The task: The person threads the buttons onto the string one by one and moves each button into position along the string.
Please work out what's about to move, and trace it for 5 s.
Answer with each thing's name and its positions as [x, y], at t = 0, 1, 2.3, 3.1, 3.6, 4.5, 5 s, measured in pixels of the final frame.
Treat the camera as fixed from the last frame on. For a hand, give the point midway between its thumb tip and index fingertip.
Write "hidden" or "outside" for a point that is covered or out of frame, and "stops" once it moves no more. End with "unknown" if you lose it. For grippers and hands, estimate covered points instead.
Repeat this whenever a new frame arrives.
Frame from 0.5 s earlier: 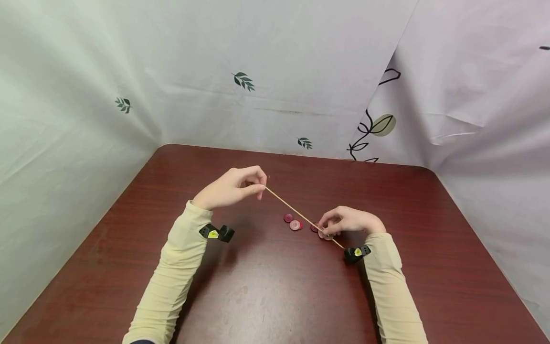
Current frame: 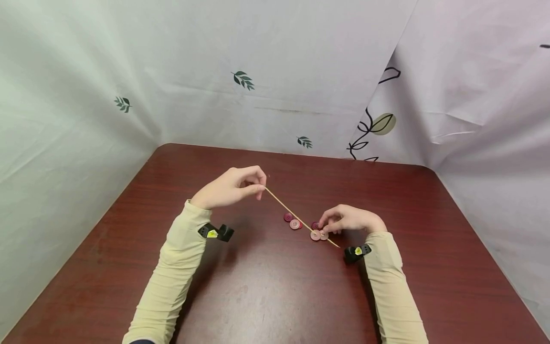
yellow string: [301, 221] [291, 227] [309, 225] stops
left hand: [258, 189] [274, 194] [285, 203] [292, 223] [294, 226] [291, 231] [289, 230]
right hand: [320, 232] [286, 189] [292, 199] [295, 200] [295, 201] [292, 204] [291, 205]

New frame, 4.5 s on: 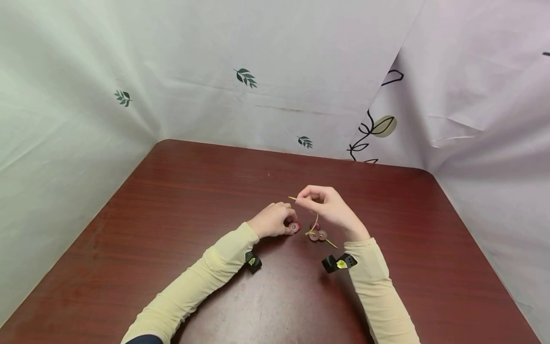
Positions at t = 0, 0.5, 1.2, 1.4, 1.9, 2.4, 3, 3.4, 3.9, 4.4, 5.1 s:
pale pink button: [294, 226] [294, 227] [290, 230] [290, 227] [287, 211] [287, 198] [290, 199] [290, 199] [291, 198] [293, 201] [293, 202]
left hand: [290, 230] [289, 230] [284, 232] [284, 229] [286, 213] [284, 201] [287, 202] [287, 202] [288, 202] stops

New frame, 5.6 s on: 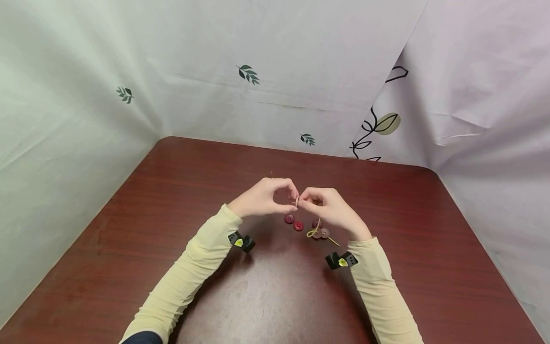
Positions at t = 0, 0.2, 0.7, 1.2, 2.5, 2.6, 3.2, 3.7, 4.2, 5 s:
yellow string: [318, 227] [317, 227] [316, 227] [303, 231] [293, 227] [293, 227] [294, 226] [295, 224] [298, 221] [304, 220]
pale pink button: [297, 202] [297, 201] [298, 200] [298, 200] [299, 197] [299, 197] [300, 200] [303, 203] [304, 206] [308, 213]
left hand: [292, 206] [292, 207] [292, 204] [291, 200] [290, 196] [290, 196] [288, 194] [286, 192] [283, 188] [281, 186]
right hand: [295, 207] [294, 206] [295, 205] [293, 208] [295, 201] [295, 201] [298, 204] [300, 207] [301, 211] [306, 218]

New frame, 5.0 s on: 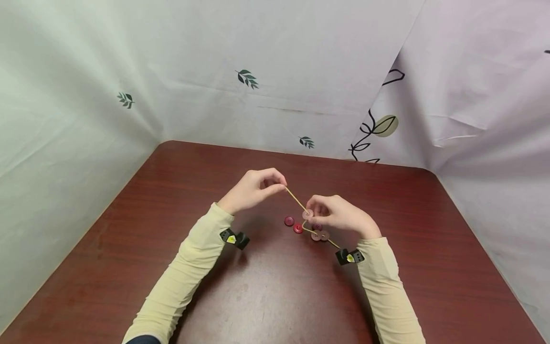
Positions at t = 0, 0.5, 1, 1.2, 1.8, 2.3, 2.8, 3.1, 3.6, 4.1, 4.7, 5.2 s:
yellow string: [303, 222] [307, 216] [307, 216] [307, 215] [305, 216] [305, 216] [304, 217] [302, 220] [295, 223] [292, 225] [305, 224] [309, 224]
pale pink button: [308, 215] [309, 220] [312, 224] [313, 225] [313, 229] [315, 231] stops
left hand: [281, 189] [280, 188] [279, 186] [279, 185] [276, 183] [275, 182] [276, 183] [278, 186] [283, 189] [290, 196] [291, 196] [290, 187]
right hand: [305, 220] [307, 225] [311, 228] [312, 229] [313, 234] [315, 238] [313, 238] [312, 232] [299, 196] [289, 196] [294, 200] [297, 200]

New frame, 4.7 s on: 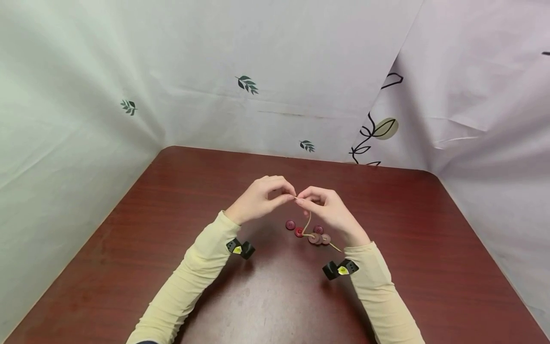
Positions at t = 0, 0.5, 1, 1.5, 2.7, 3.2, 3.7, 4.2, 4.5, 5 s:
yellow string: [305, 227] [309, 227] [317, 226] [320, 225] [320, 227] stops
dark red button: [290, 225] [290, 225] [290, 225] [290, 225] [291, 225] [288, 224] [290, 220] [293, 213] [293, 210] [294, 203]
left hand: [291, 199] [289, 190] [291, 200] [294, 221] [290, 230] [287, 230] [289, 227] [292, 218] [293, 215] [292, 208]
right hand: [294, 203] [297, 203] [307, 200] [310, 199] [308, 204] [307, 205] [307, 206] [306, 206] [305, 207] [303, 210]

